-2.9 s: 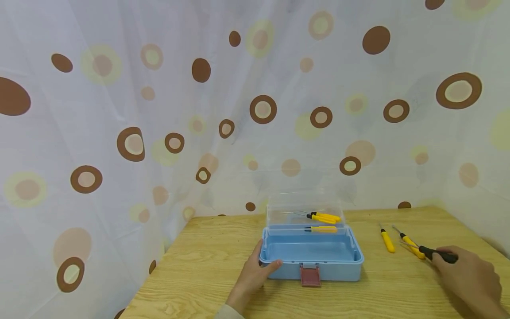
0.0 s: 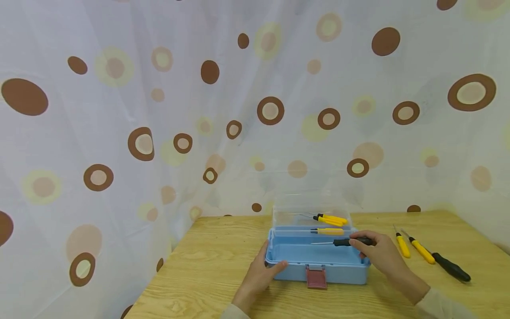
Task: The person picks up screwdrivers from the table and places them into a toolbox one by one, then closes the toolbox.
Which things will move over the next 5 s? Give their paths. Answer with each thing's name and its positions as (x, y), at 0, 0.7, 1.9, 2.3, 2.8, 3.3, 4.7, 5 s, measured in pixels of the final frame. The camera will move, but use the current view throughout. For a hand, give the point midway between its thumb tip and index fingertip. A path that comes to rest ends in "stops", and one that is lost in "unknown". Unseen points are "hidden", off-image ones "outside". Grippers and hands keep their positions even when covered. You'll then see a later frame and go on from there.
black-handled screwdriver: (344, 242) (318, 253) stops
right hand: (350, 235) (351, 230) (373, 221) (383, 221) (392, 225) (399, 235) (407, 244) (408, 242)

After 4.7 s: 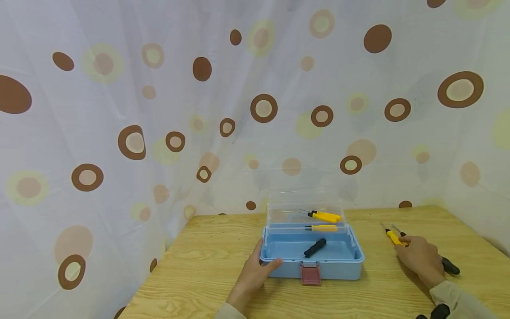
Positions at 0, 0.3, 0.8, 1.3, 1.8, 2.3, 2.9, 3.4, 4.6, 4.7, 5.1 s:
yellow-handled screwdriver: (393, 237) (392, 235) (394, 233) (391, 224) (387, 217) (368, 213) (345, 216) (328, 222) (318, 221) stops
right hand: (399, 239) (400, 237) (404, 230) (405, 223) (403, 217) (388, 212) (364, 211) (349, 209) (361, 212) (364, 215) (387, 220)

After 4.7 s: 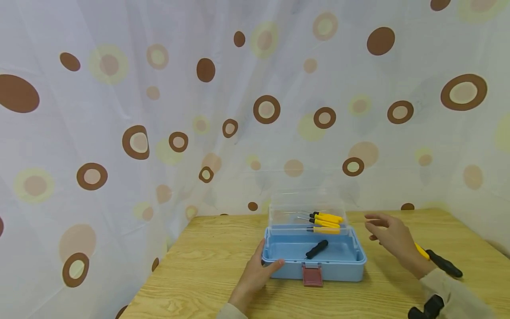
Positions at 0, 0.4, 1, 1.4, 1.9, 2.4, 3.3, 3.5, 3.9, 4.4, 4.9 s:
yellow-handled screwdriver: (419, 250) (419, 250) (419, 250) (412, 242) (412, 244) (411, 242) (409, 228) (407, 223) (406, 219) (383, 213) (362, 214)
right hand: (366, 216) (390, 221) (412, 233) (413, 242) (414, 249) (413, 243) (418, 225) (415, 223) (416, 219) (396, 210) (375, 209)

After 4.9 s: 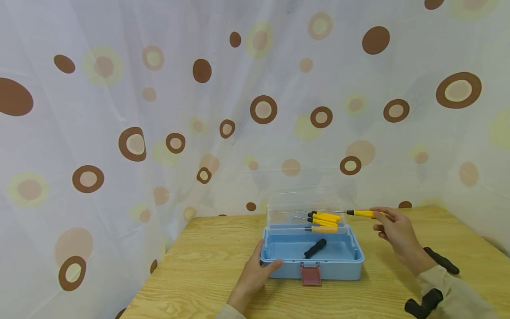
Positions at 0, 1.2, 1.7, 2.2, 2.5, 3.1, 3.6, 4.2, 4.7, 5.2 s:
yellow-handled screwdriver: (359, 213) (319, 218) stops
right hand: (373, 207) (330, 208) (336, 208) (340, 208) (343, 208) (366, 212) (387, 218) (421, 229) (429, 243) (432, 251)

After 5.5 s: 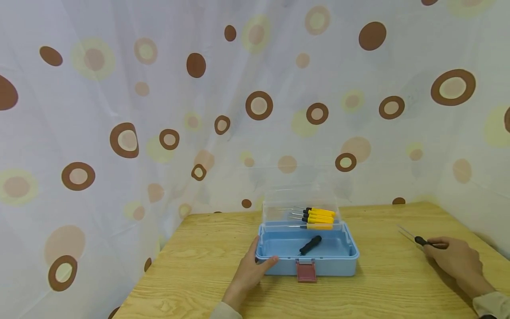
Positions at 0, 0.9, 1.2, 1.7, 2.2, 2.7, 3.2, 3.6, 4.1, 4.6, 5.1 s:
black and red screwdriver: (426, 244) (420, 231) (413, 229) (396, 229) (370, 228) (340, 234) (335, 241) (331, 247) (327, 253) stops
right hand: (424, 239) (419, 227) (412, 225) (396, 224) (372, 222) (344, 227) (337, 230) (338, 228) (340, 227) (341, 225) (348, 210)

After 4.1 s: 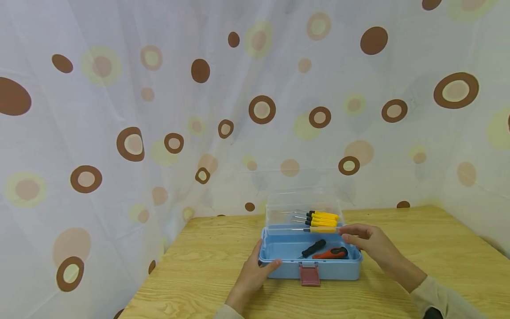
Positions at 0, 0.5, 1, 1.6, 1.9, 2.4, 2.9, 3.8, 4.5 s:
right hand: (344, 230) (344, 228) (351, 212) (359, 198) (348, 202) (343, 201) stops

